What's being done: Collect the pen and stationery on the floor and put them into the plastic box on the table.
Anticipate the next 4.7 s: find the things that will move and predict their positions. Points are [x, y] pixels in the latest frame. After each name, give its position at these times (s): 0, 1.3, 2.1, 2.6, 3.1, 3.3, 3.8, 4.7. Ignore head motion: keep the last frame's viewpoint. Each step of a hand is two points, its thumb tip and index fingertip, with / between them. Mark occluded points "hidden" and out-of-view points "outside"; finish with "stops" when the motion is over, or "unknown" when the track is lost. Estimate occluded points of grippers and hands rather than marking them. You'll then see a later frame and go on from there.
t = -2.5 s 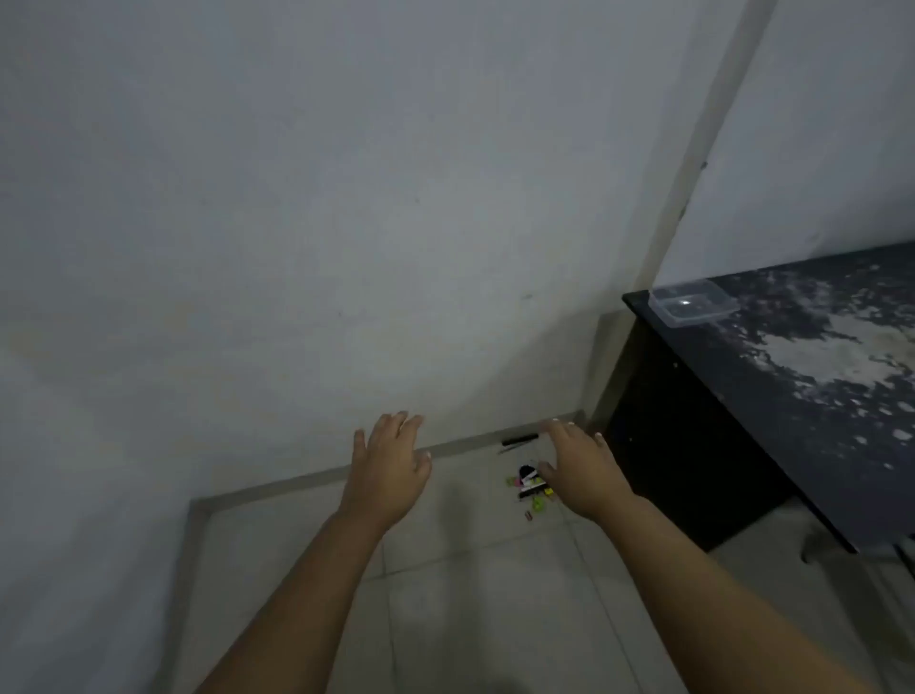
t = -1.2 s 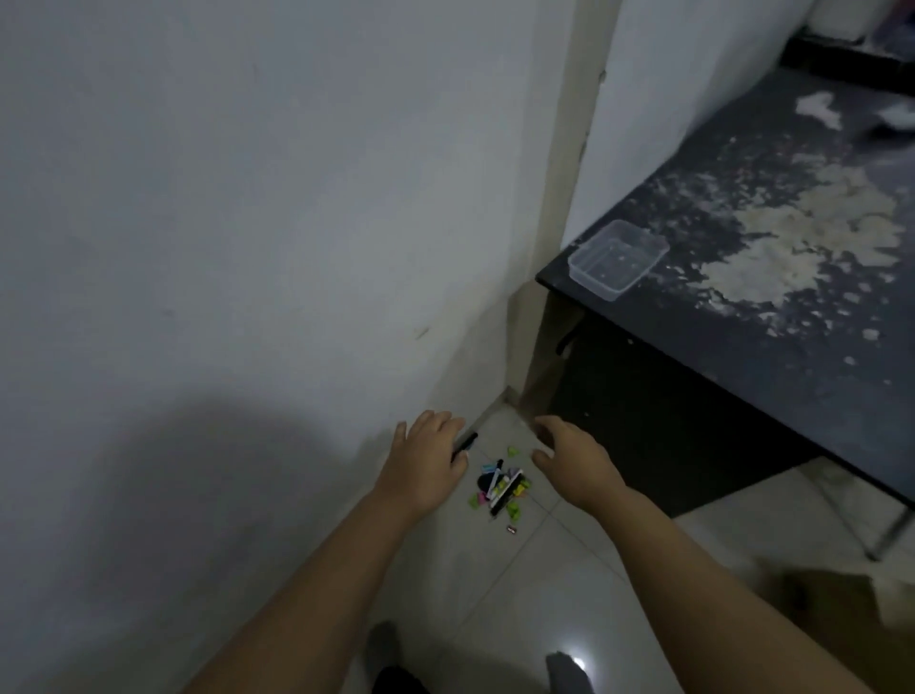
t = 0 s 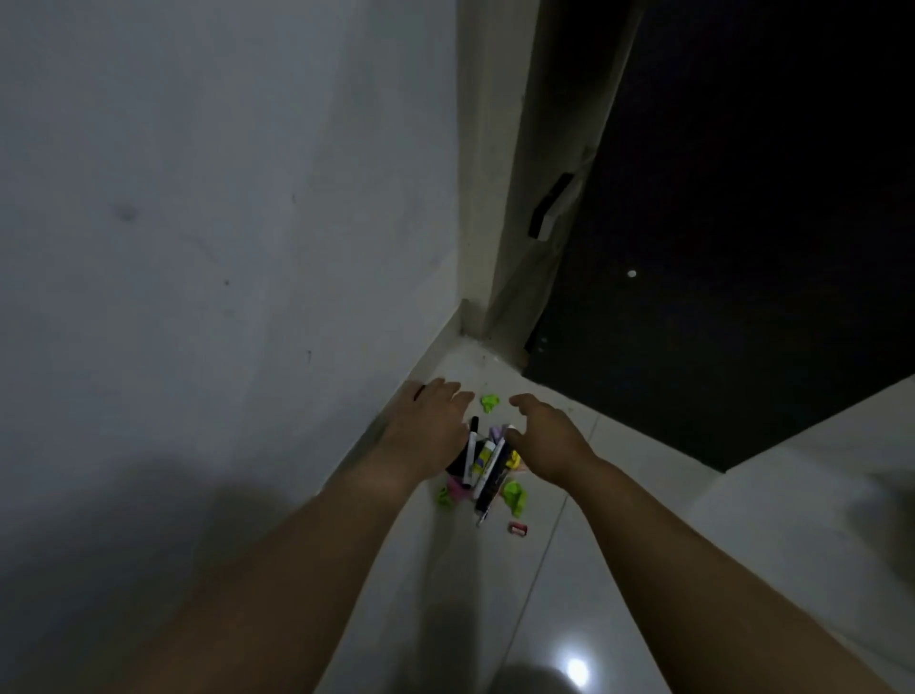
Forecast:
black marker with red tip: [493, 479] [509, 443] [516, 453] [526, 461] [528, 454] [533, 457] [536, 461] [562, 476]
white marker with yellow tip: [488, 469] [488, 469] [488, 469] [508, 445] [521, 455] [525, 458] [528, 460] [554, 470]
white marker with black cap: [470, 451] [470, 451] [470, 451] [470, 451] [470, 451] [470, 451] [479, 443] [547, 460]
left hand: [465, 418]/[470, 382] [499, 457]/[495, 436] [504, 452]/[502, 440] [499, 462]/[493, 448] [519, 457]/[518, 445] [518, 453]/[507, 448] [475, 457]/[463, 440] [499, 479]/[480, 448]
right hand: [504, 427]/[511, 394] [523, 464]/[527, 452] [515, 443]/[517, 444] [527, 448]/[533, 450] [520, 438]/[517, 441] [519, 442]/[520, 445] [524, 447]/[525, 446] [542, 463]/[544, 459]

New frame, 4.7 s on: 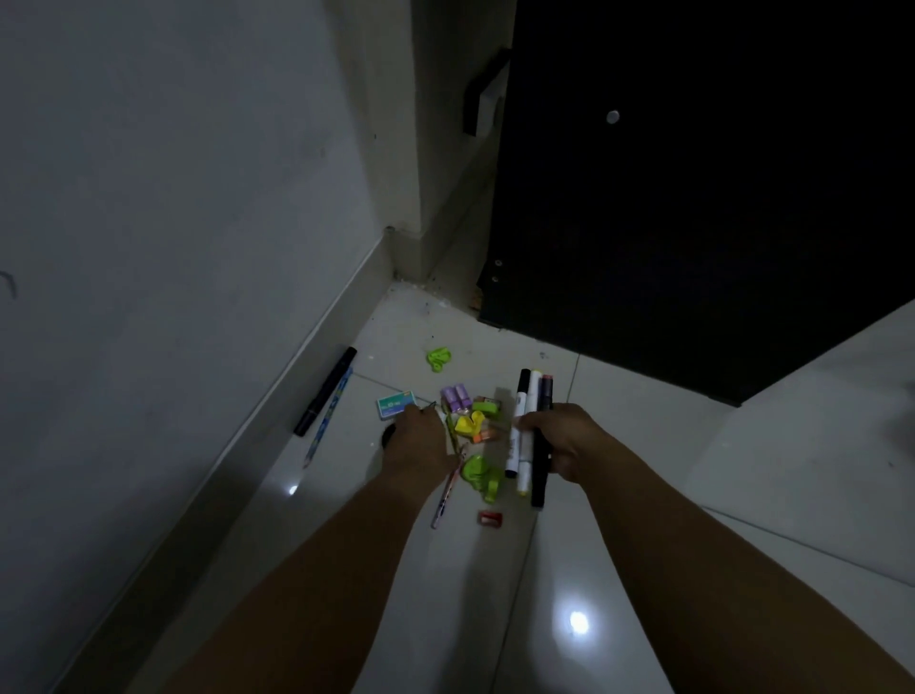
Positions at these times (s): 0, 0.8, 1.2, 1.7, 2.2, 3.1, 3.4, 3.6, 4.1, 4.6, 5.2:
black marker with red tip: [542, 441] [538, 443] [560, 451] [517, 438] [540, 445] [479, 443] [473, 450] [478, 453] [483, 446] [462, 441] [489, 443]
white marker with yellow tip: [529, 436] [525, 434] [545, 442] [505, 433] [525, 435] [465, 434] [459, 441] [464, 444] [470, 437] [449, 433] [472, 443]
white marker with black cap: [518, 424] [517, 424] [536, 431] [493, 424] [515, 429] [445, 422] [437, 430] [443, 432] [453, 425] [434, 427] [463, 437]
yellow and white glue stick: [445, 429] [447, 414] [440, 426] [430, 442] hidden hidden hidden hidden hidden [356, 424] [410, 422]
pink patterned pencil: [448, 491] [431, 500] [431, 501] [431, 502] hidden hidden hidden hidden hidden [377, 434] [429, 432]
blue patterned pencil: [327, 418] [327, 418] [327, 418] [327, 418] [327, 418] [327, 418] [348, 384] [357, 371] [367, 397] [379, 426] [436, 429]
all-black pen: [325, 391] [325, 391] [325, 391] [325, 391] [325, 391] [325, 391] [325, 391] [335, 368] [354, 378] [388, 421] [449, 428]
left hand: [459, 457]/[431, 419] [456, 418]/[441, 422] [447, 409]/[441, 402] [432, 452]/[419, 437] [433, 454]/[424, 446] [331, 396]/[333, 393] [334, 402]/[340, 396] [329, 385]/[338, 382] [362, 414]/[361, 404] [389, 423]/[382, 414] [453, 420]/[450, 410]
right hand: [513, 428]/[516, 422] [509, 429]/[513, 420] [529, 439]/[532, 426] [488, 425]/[490, 416] [507, 429]/[511, 418] [450, 428]/[456, 413] [443, 435]/[450, 423] [451, 439]/[455, 424] [457, 430]/[459, 419] [437, 427]/[437, 420] [463, 413]/[457, 416]

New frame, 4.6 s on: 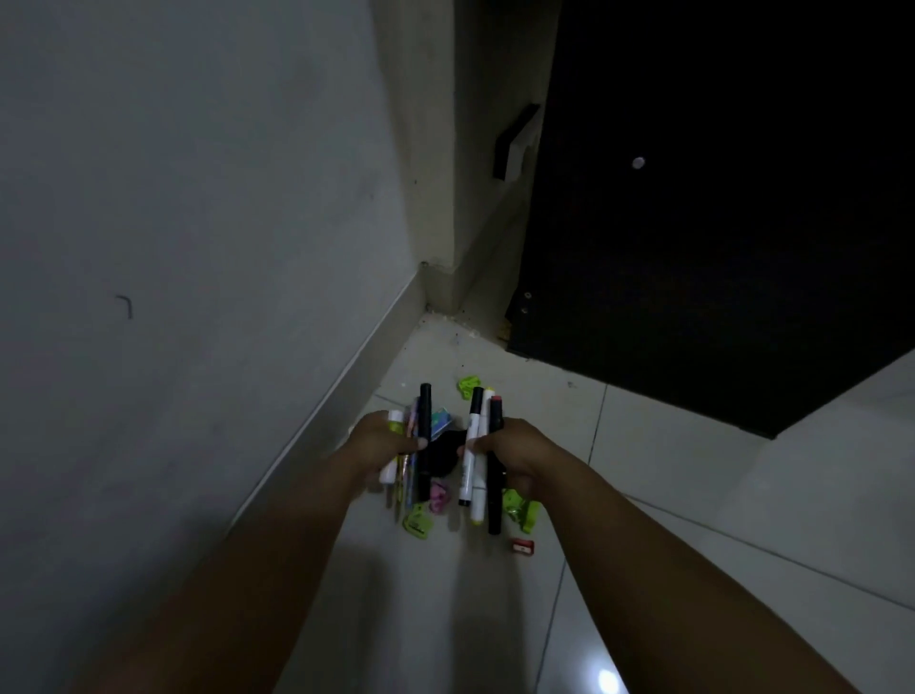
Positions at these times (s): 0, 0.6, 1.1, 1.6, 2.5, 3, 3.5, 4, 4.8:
black marker with red tip: [495, 465] [523, 467] [600, 512] hidden hidden hidden hidden hidden outside
white marker with yellow tip: [482, 456] [506, 464] [561, 490] hidden hidden hidden hidden hidden outside
white marker with black cap: [470, 448] [499, 450] [541, 492] hidden hidden hidden hidden hidden hidden
yellow and white glue stick: [392, 446] [447, 444] [455, 477] hidden hidden hidden hidden hidden outside
pink patterned pencil: [410, 458] [463, 456] [486, 503] hidden hidden hidden hidden hidden hidden
blue patterned pencil: [413, 449] [473, 461] [522, 416] hidden hidden hidden hidden hidden hidden
all-black pen: [425, 442] [487, 447] [539, 433] hidden hidden hidden hidden hidden hidden
left hand: [423, 446]/[416, 437] [488, 442]/[484, 432] [512, 470]/[526, 446] unknown
right hand: [470, 451]/[469, 445] [497, 436]/[491, 439] [529, 448]/[506, 452] unknown

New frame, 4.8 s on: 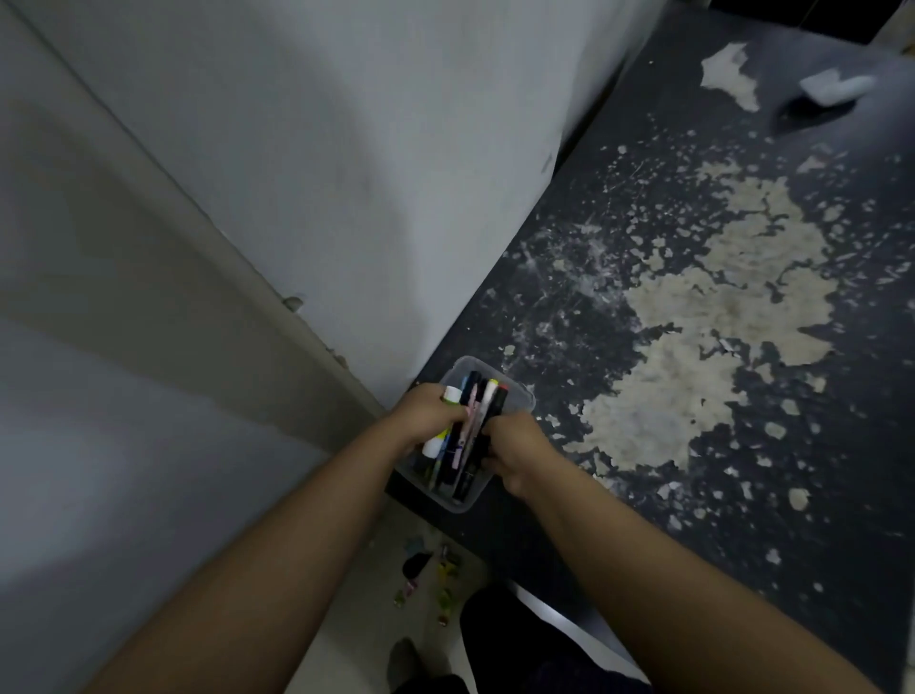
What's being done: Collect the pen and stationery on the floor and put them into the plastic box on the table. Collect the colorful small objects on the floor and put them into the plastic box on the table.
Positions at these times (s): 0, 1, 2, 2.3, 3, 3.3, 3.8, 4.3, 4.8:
white marker with yellow tip: [476, 425] [489, 424] [493, 414] [488, 416] [481, 430] stops
yellow and white glue stick: [442, 422] [467, 413] [474, 404] [475, 403] [461, 407] [456, 414] [438, 418] stops
all-black pen: [460, 426] [485, 401] [482, 415] hidden hidden hidden hidden hidden hidden
left hand: [467, 413]/[465, 415] [476, 438]/[476, 371] [470, 484]/[470, 380] [471, 479]/[468, 379] [454, 410]/[456, 391] [440, 420]/[461, 401] [369, 485]/[387, 450] [299, 621]/[319, 561] outside
right hand: [489, 427]/[468, 419] [493, 440]/[520, 416] [487, 428]/[529, 392] [487, 432]/[515, 403] [514, 441]/[509, 425] [509, 451]/[514, 426] [439, 488]/[465, 453] [365, 639]/[390, 560] outside

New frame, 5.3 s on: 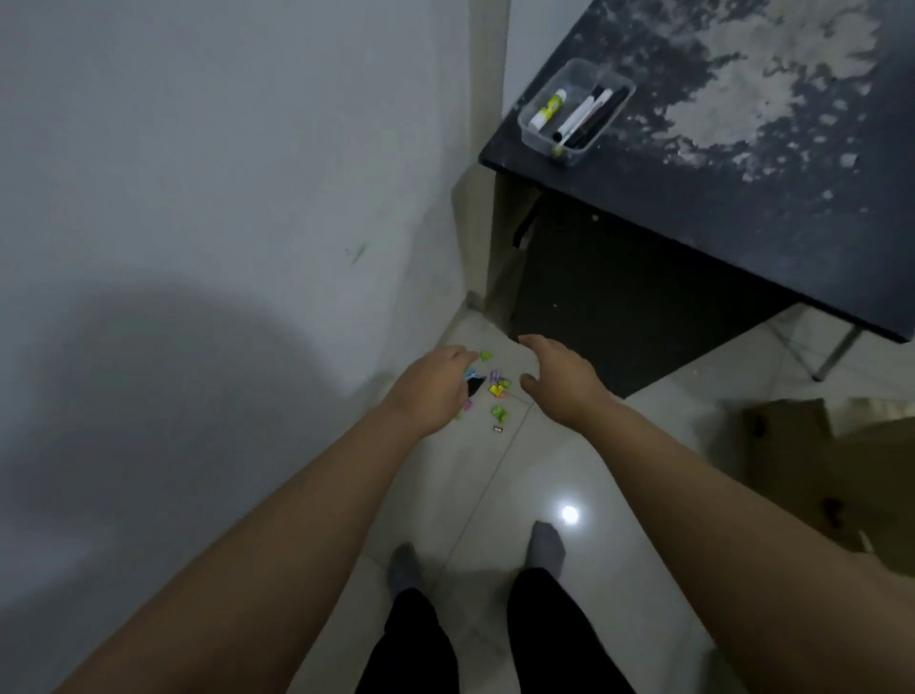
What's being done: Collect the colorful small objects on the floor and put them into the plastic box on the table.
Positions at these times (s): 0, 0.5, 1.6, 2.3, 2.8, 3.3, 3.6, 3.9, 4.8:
chunky green sharpener: [499, 415] [499, 415] [499, 415] [499, 410] [492, 408] [489, 405] [494, 407] [503, 406] [527, 412]
flat green sharpener: [458, 412] [458, 412] hidden hidden hidden [479, 398] [491, 397] [498, 402] [521, 408]
left hand: [461, 380]/[474, 348] [463, 392]/[473, 366] [470, 414]/[471, 398] [460, 413]/[466, 407] [460, 413]/[467, 406] [481, 403]/[481, 392] [488, 403]/[490, 389] [496, 405]/[497, 394] [502, 393]/[503, 386]
right hand: [521, 374]/[521, 331] [498, 395]/[504, 364] [500, 415]/[504, 398] [497, 428]/[505, 408] [496, 413]/[492, 401] [490, 400]/[487, 396] [499, 394]/[492, 393] [498, 395]/[494, 392] [522, 403]/[524, 399]

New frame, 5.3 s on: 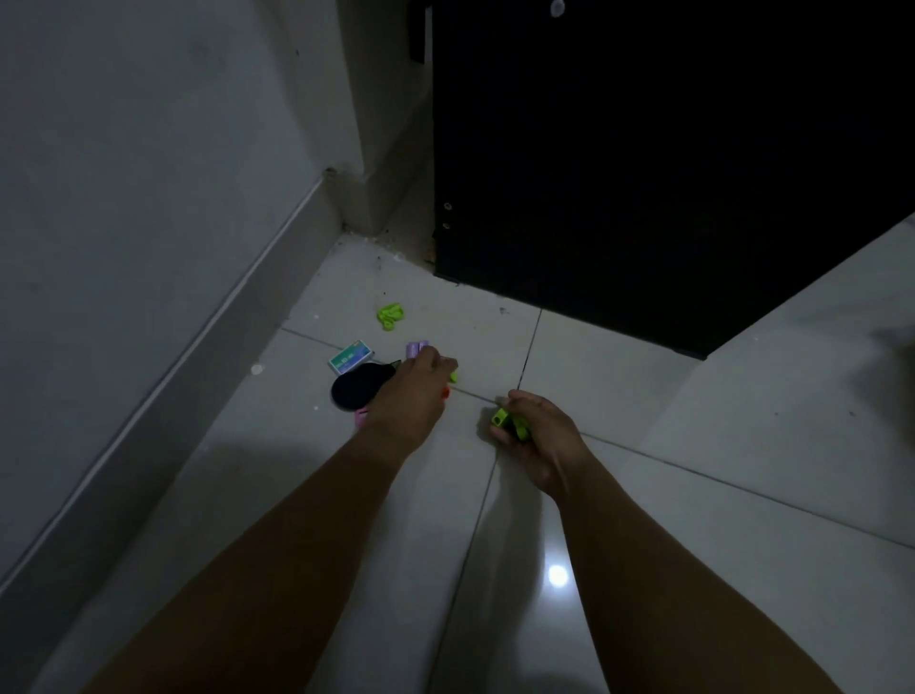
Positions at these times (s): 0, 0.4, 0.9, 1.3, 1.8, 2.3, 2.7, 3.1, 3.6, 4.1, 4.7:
chunky green sharpener: [516, 426] [491, 426] [479, 432] [480, 439] [476, 432] [479, 437] [465, 440] [470, 428] [497, 426] [525, 427] [510, 414]
flat green sharpener: [500, 418] [473, 418] [458, 424] [460, 428] hidden hidden hidden hidden hidden hidden hidden
pink sharpener: [360, 418] [360, 418] [360, 418] [360, 418] [360, 418] [360, 418] [360, 418] [374, 423] [435, 427] [473, 457] [391, 309]
yellow sharpener: hidden hidden hidden hidden [431, 425] [436, 395] [447, 416] [449, 406] [479, 405] [507, 405] [490, 403]
small green sharpener: [452, 376] [446, 387] [432, 406] [419, 423] [457, 424] [463, 416] [461, 424] [465, 420] [493, 421] [518, 421] [505, 418]
orange eraser: [445, 392] [439, 397] [439, 422] [430, 435] stops
red sharpener: [454, 472] [454, 472] [454, 472] [454, 472] [454, 472] [454, 472] [454, 472] [454, 472] [454, 472] [429, 395] [402, 312]
left hand: [440, 393]/[453, 357] [439, 400]/[448, 371] [422, 427]/[432, 402] [419, 435]/[416, 423] [450, 406]/[459, 401] [438, 370]/[434, 340] [445, 370]/[432, 334] [363, 414]/[378, 401] [444, 436]/[442, 414] [471, 455]/[484, 439] [401, 309]/[394, 302]
right hand: [501, 404]/[504, 397] [473, 404]/[476, 397] [460, 410]/[465, 403] [464, 418]/[467, 412] [466, 399]/[447, 399] [459, 403]/[455, 397] [440, 401]/[432, 391] [453, 398]/[453, 396] [483, 400]/[484, 397] [512, 400]/[514, 399] [494, 394]/[493, 391]

